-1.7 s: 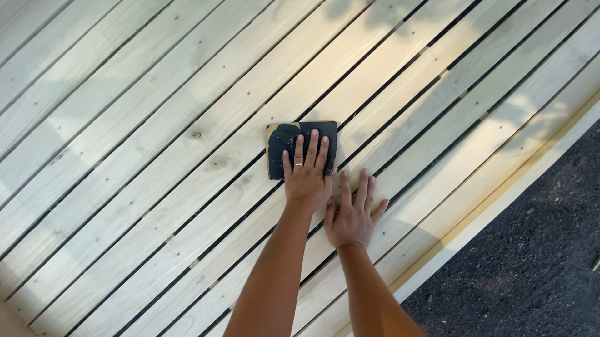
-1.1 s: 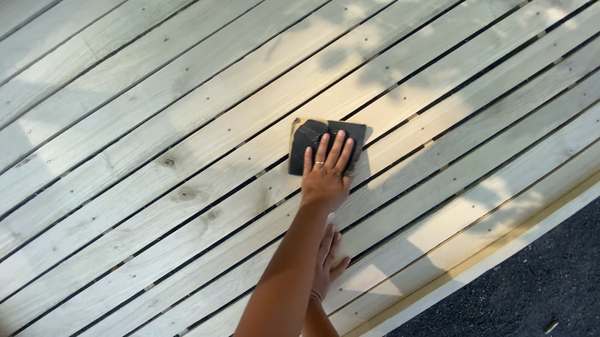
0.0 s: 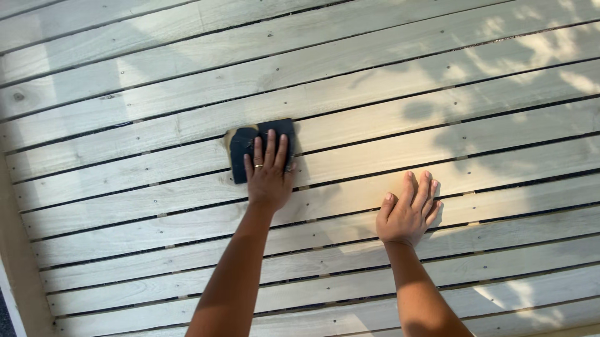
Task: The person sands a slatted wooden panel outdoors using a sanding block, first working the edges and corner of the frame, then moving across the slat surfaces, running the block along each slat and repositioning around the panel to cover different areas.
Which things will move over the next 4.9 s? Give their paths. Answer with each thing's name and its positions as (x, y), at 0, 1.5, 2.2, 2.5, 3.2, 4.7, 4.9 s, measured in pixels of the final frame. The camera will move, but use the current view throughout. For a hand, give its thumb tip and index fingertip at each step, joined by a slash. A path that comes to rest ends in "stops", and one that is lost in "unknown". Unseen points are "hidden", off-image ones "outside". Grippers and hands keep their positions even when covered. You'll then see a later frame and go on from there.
black sandpaper sanding pad: (261, 150) (214, 98) (186, 86) (214, 125) (282, 132) (426, 186) (483, 176)
left hand: (294, 164)/(283, 135) (251, 103)/(233, 77) (223, 92)/(207, 65) (248, 131)/(235, 106) (309, 150)/(308, 123) (430, 225)/(454, 194) (491, 213)/(518, 183)
right hand: (388, 196)/(409, 173) (381, 208)/(403, 186) (381, 209)/(401, 188) (379, 210)/(399, 188) (374, 207)/(394, 184) (467, 238)/(501, 227) (474, 239)/(506, 227)

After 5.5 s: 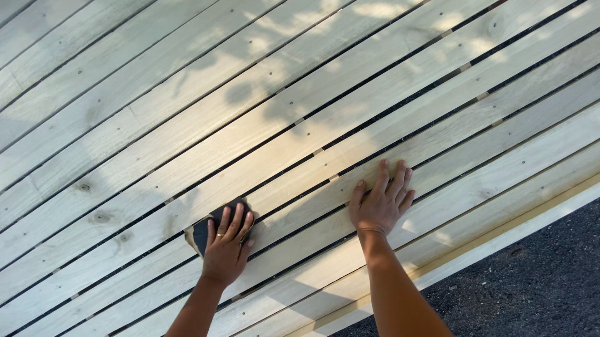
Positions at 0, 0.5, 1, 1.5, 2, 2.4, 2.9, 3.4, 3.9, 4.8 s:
black sandpaper sanding pad: (220, 229) (320, 161) (268, 191) (357, 126) (343, 158) (415, 116) (395, 126) (501, 67) (328, 190) (288, 202)
left hand: (251, 240)/(251, 214) (353, 181)/(359, 147) (302, 198)/(291, 163) (394, 148)/(404, 109) (365, 190)/(383, 159) (448, 144)/(468, 105) (431, 150)/(440, 113) (551, 83)/(569, 38) (357, 214)/(364, 176) (322, 217)/(318, 183)
right hand: (361, 184)/(385, 159) (359, 188)/(383, 165) (355, 193)/(379, 171) (356, 199)/(379, 176) (354, 202)/(375, 184) (423, 178)/(447, 163) (473, 144)/(500, 130) (468, 145)/(495, 131) (461, 149)/(487, 134) (471, 144)/(498, 129)

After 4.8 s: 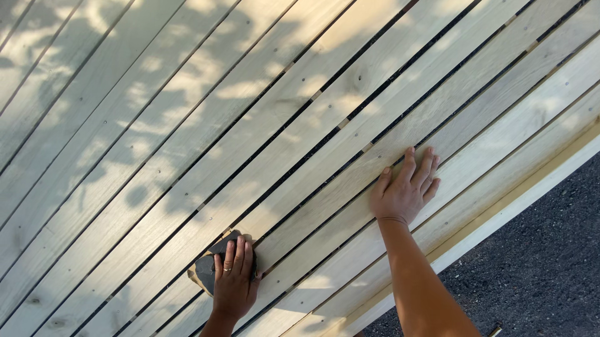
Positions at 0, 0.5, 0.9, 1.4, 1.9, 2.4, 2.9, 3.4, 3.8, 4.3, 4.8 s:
black sandpaper sanding pad: (223, 263) (371, 119) (218, 209) (368, 96) (341, 209) (357, 170) (349, 149) (319, 195) (323, 187) (350, 154) (350, 159)
left hand: (263, 266)/(251, 235) (421, 129)/(426, 82) (247, 182)/(211, 165) (407, 61)/(400, 40) (307, 185)/(315, 183) (274, 202)/(248, 187) (275, 199)/(250, 183) (276, 200)/(250, 184) (275, 201)/(252, 184) (274, 200)/(253, 183) (269, 203)/(251, 185)
right hand: (388, 169)/(412, 148) (391, 173)/(411, 151) (385, 173)/(403, 152) (384, 163)/(404, 142) (345, 200)/(337, 186) (354, 190)/(327, 183) (340, 166)/(319, 164) (319, 198)/(303, 191) (320, 186)/(314, 185) (351, 160)/(341, 162) (339, 172)/(338, 171)

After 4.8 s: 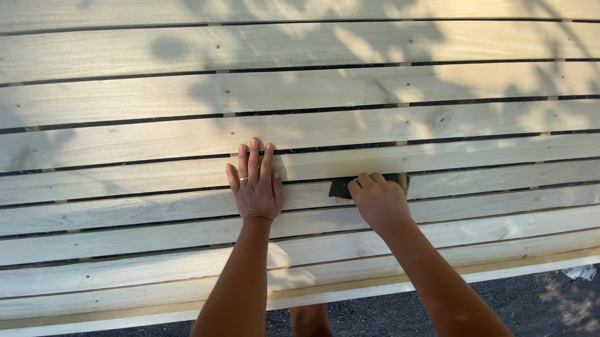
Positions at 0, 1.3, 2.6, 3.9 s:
black sandpaper sanding pad: (368, 187) (353, 189) (361, 194) (357, 193)
left hand: (273, 171)/(269, 144) (230, 176)/(209, 153) (248, 198)/(172, 169) (246, 198)/(172, 168)
right hand: (351, 191)/(351, 189) (346, 192)/(340, 183) (351, 194)/(345, 187) (342, 199)/(338, 189)

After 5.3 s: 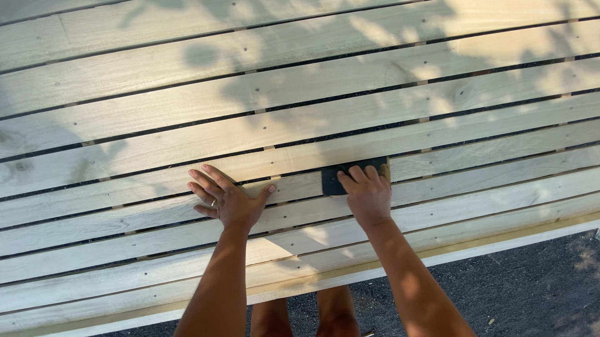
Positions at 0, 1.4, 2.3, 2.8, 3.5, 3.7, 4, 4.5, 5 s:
black sandpaper sanding pad: (356, 176) (403, 111) (392, 133) (397, 135) (323, 145) (396, 133) (334, 171) (352, 177) (452, 145)
right hand: (350, 181)/(341, 175) (407, 113)/(392, 112) (369, 144)/(365, 146) (376, 141)/(371, 136) (315, 152)/(312, 152) (381, 139)/(374, 135) (325, 188)/(318, 179) (333, 195)/(332, 168) (418, 127)/(437, 106)

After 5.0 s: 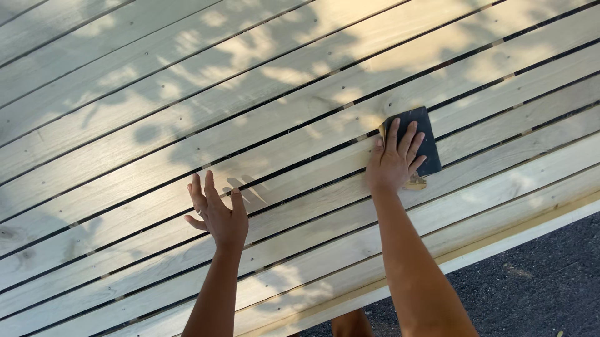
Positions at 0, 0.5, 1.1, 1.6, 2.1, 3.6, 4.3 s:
black sandpaper sanding pad: (411, 146) (504, 115) (527, 93) (442, 118) (421, 152) (471, 46) (461, 20)
left hand: (236, 190)/(211, 172) (275, 160)/(260, 137) (345, 122)/(325, 93) (335, 130)/(321, 101) (337, 134)/(322, 104) (335, 124)/(322, 96) (335, 119)/(321, 90)
right hand: (371, 137)/(385, 113) (477, 106)/(492, 90) (485, 93)/(495, 71) (418, 143)/(413, 118) (388, 166)/(394, 139) (436, 74)/(438, 47) (430, 44)/(428, 17)

